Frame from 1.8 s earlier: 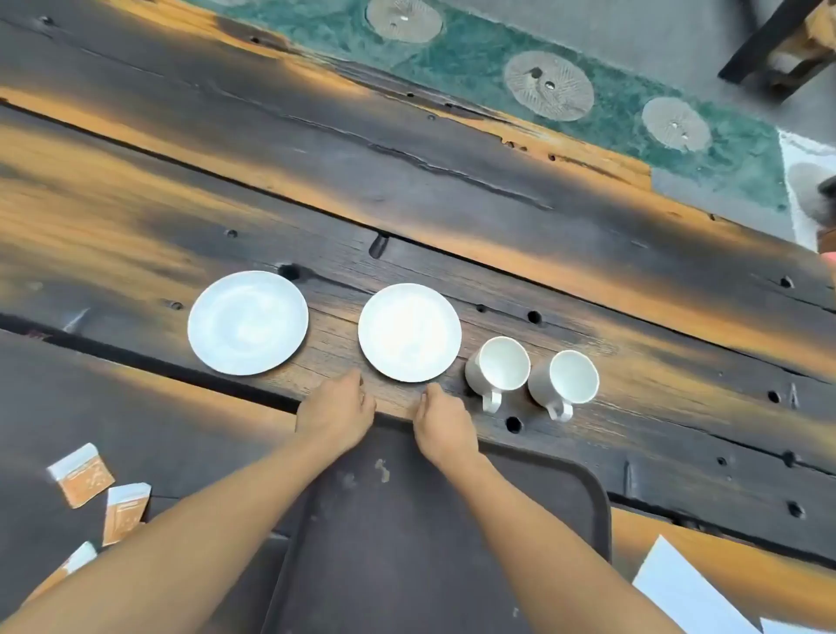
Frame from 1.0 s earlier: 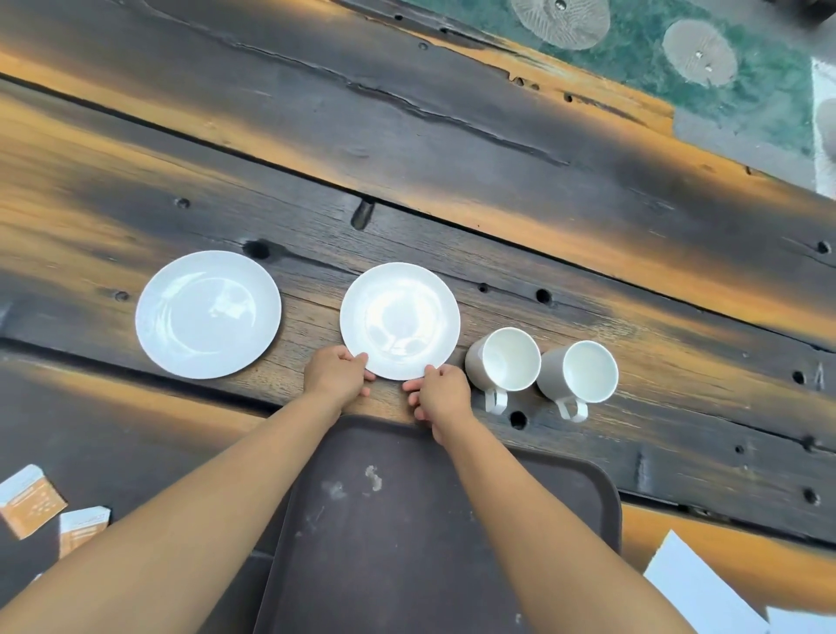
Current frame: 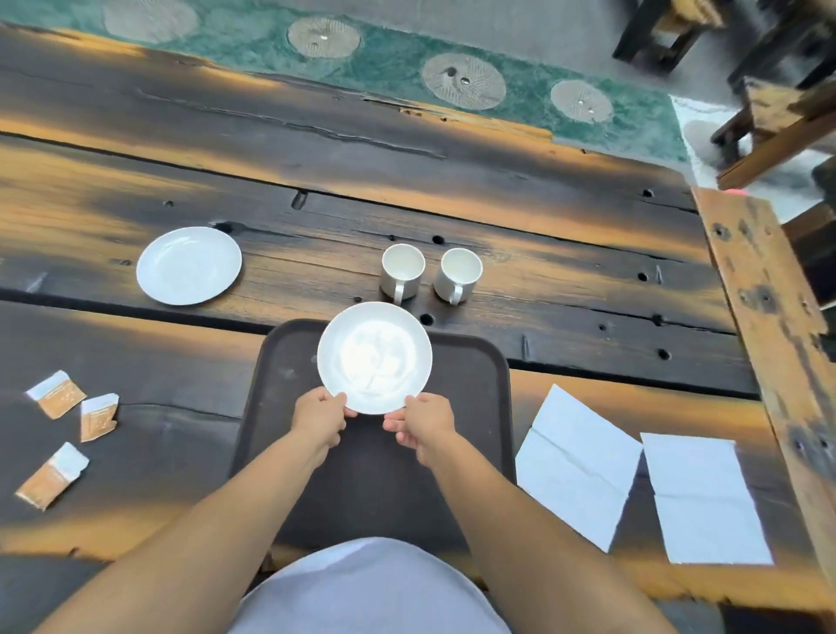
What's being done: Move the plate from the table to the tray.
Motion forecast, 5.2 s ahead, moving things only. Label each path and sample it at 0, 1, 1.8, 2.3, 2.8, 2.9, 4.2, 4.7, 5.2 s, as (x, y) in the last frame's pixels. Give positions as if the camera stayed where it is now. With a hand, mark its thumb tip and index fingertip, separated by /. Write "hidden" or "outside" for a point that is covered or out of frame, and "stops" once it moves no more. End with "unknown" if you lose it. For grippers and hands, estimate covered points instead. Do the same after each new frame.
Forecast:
white round plate: (375, 357) (457, 398) (461, 389) (461, 390) (459, 390) (459, 390) (465, 384) stops
left hand: (339, 397)/(346, 406) (423, 437)/(432, 443) (428, 424)/(435, 432) (428, 423)/(436, 434) (429, 425)/(436, 434) (429, 426)/(436, 434) (397, 463)/(403, 476) (296, 491)/(297, 507) (200, 425)/(198, 439)
right hand: (412, 404)/(399, 406) (496, 434)/(484, 438) (498, 424)/(487, 429) (497, 424)/(486, 429) (497, 424)/(484, 432) (497, 423)/(485, 432) (475, 466)/(468, 471) (376, 472)/(382, 475) (290, 391)/(297, 393)

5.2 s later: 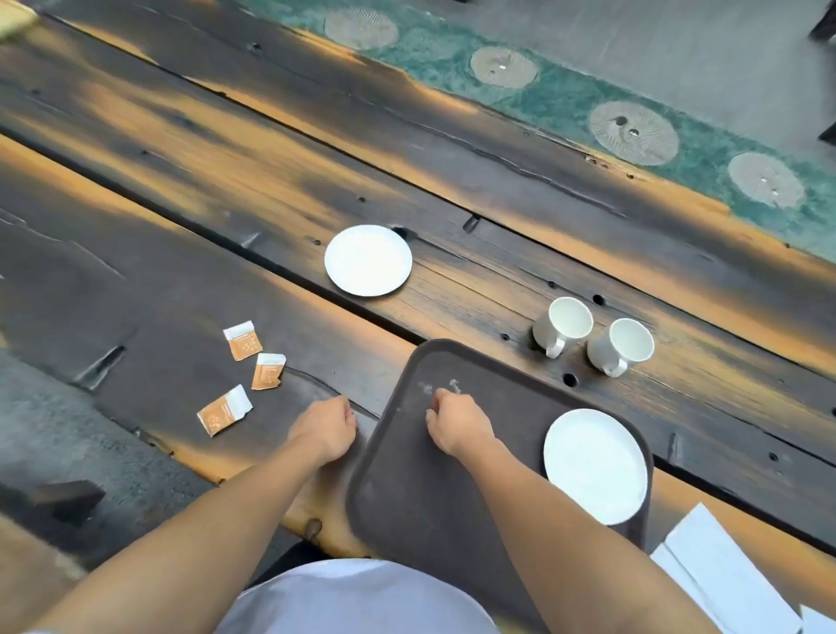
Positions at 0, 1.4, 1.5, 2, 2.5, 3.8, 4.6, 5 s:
white round plate: (368, 260) (366, 259) (366, 260) (372, 274) (390, 305) (496, 400) (492, 414) (493, 411)
left hand: (349, 411)/(345, 423) (343, 279)/(337, 295) (342, 280)/(339, 295) (346, 297)/(350, 304) (357, 326)/(362, 336) (457, 416)/(453, 435) (457, 431)/(455, 446) (460, 426)/(459, 441)
right hand: (432, 408)/(435, 412) (388, 285)/(385, 303) (389, 287)/(387, 301) (398, 305)/(393, 306) (416, 346)/(407, 348) (519, 456)/(508, 463) stops

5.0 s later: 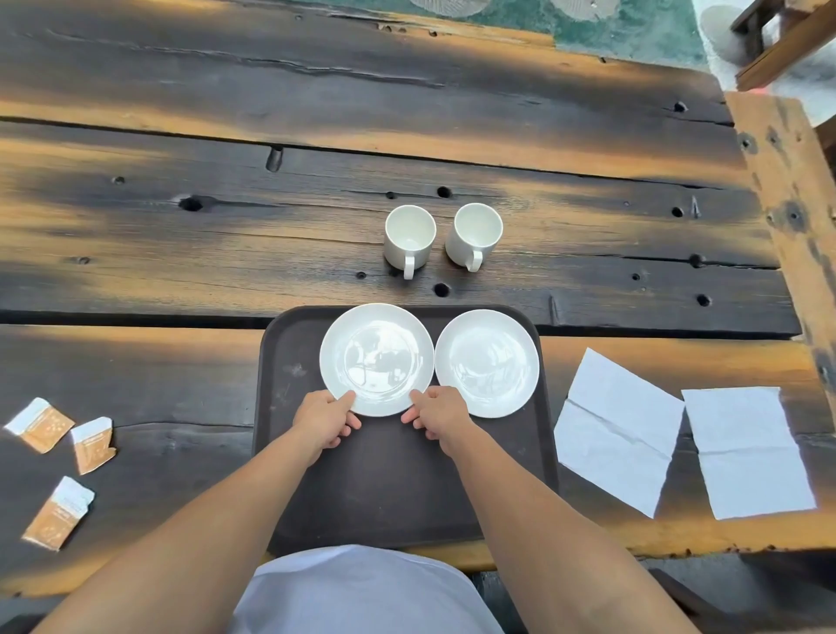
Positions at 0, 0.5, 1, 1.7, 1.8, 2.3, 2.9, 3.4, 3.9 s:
left hand: (348, 392)/(354, 406) (348, 397)/(352, 415) (350, 401)/(349, 426) (361, 424)/(364, 444) (370, 429)/(373, 448) (453, 434)/(450, 455) (481, 427)/(476, 449) (481, 389)/(483, 411) (464, 308)/(464, 326)
right hand: (414, 393)/(412, 406) (415, 396)/(411, 410) (417, 398)/(413, 411) (429, 431)/(420, 441) (435, 440)/(426, 451) (529, 438)/(521, 446) (547, 415)/(544, 429) (540, 387)/(539, 396) (515, 318)/(514, 329)

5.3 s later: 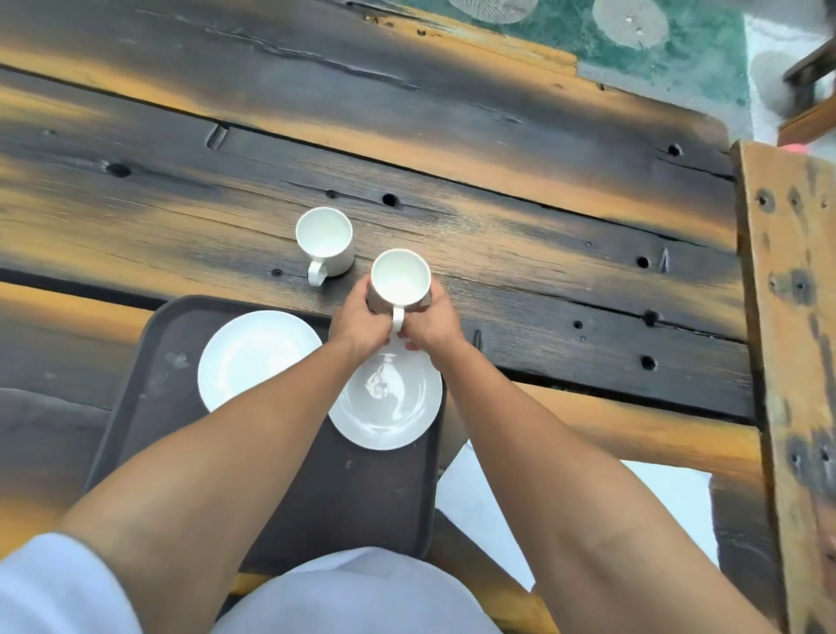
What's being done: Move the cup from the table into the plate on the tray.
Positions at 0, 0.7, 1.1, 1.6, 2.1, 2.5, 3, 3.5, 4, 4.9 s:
white cup with handle: (400, 284) (397, 372) (388, 372) stops
left hand: (390, 317)/(384, 273) (390, 408)/(380, 360) (377, 406)/(369, 364) (380, 402)/(376, 381) (352, 402)/(354, 381) (337, 380)/(344, 371) (298, 328)/(307, 331) (287, 268)/(296, 270) (295, 258)/(289, 224) (313, 269)/(310, 229)
right hand: (401, 322)/(415, 278) (396, 400)/(412, 357) (393, 405)/(401, 363) (401, 398)/(406, 352) (425, 386)/(425, 355) (406, 365)/(405, 351) (364, 327)/(367, 314) (347, 280)/(357, 274) (347, 271)/(361, 259) (301, 272)/(324, 248)

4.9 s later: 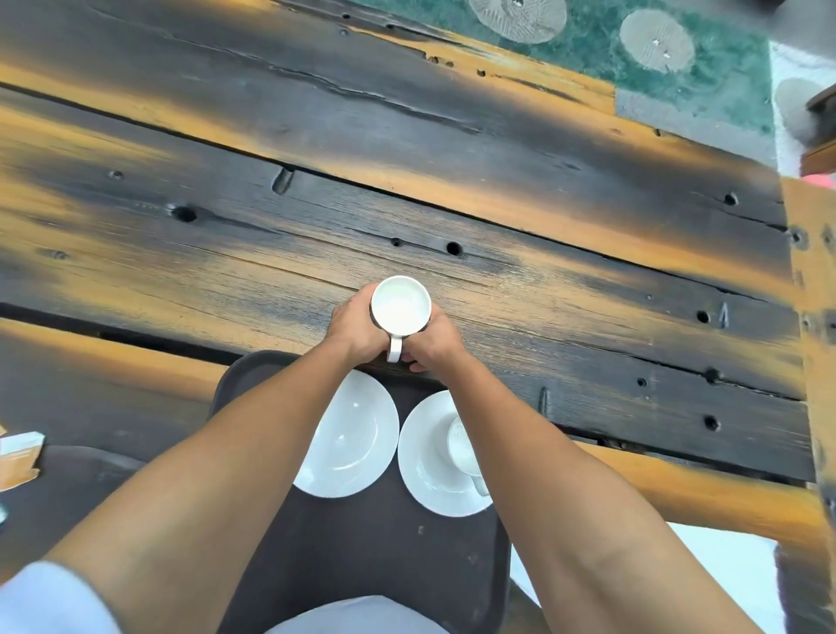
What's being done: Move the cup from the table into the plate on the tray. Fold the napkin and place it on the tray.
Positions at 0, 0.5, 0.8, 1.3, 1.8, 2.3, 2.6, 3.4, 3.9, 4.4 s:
white cup with handle: (400, 310) (387, 361) (374, 400) (360, 410) (357, 413) (355, 424) stops
white paper napkin: (522, 575) (522, 575) (522, 575) (522, 575) (522, 575) (522, 575) (522, 575) (522, 575) (522, 575) (595, 562)
left hand: (396, 334)/(389, 289) (389, 394)/(375, 341) (379, 443)/(362, 381) (353, 450)/(338, 398) (344, 451)/(328, 398) (337, 459)/(320, 411) (340, 529)/(325, 514) outside (552, 605)/(545, 604) (588, 497)/(593, 464)
right hand: (384, 336)/(401, 307) (385, 396)/(391, 362) (371, 438)/(379, 406) (351, 452)/(364, 429) (356, 455)/(368, 418) (367, 465)/(381, 425) (383, 522)/(384, 480) outside outside (651, 563)/(649, 529)

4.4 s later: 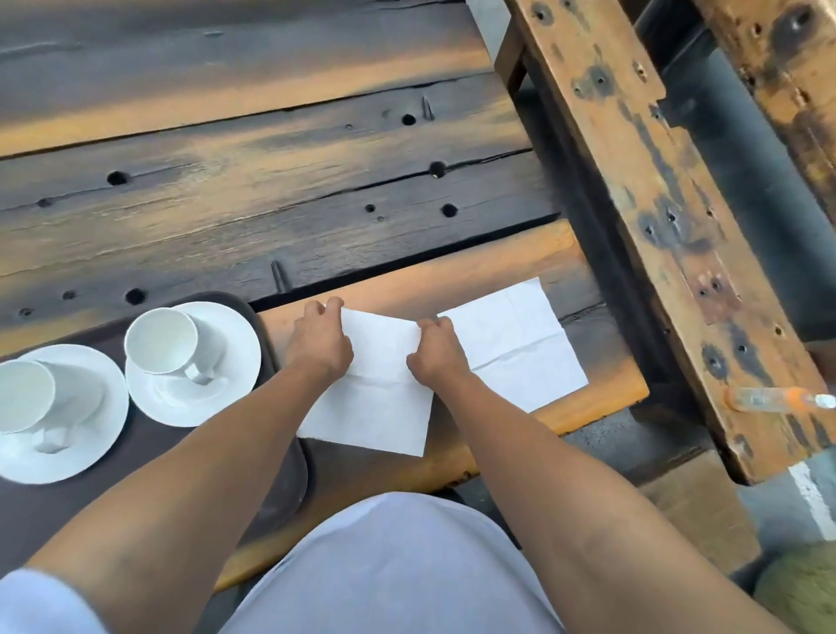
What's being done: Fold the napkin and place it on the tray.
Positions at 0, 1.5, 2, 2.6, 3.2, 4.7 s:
white paper napkin: (371, 382) (362, 376) (366, 386) (358, 347) (361, 318) (358, 342)
left hand: (336, 333)/(337, 303) (304, 349)/(317, 351) (302, 411)/(314, 406) (295, 292)/(307, 287) (304, 347)/(309, 344) (300, 321)/(302, 316)
right hand: (420, 355)/(419, 329) (431, 354)/(416, 356) (425, 404)/(416, 408) (432, 307)/(422, 306) (422, 346)/(417, 346) (411, 308)/(400, 304)

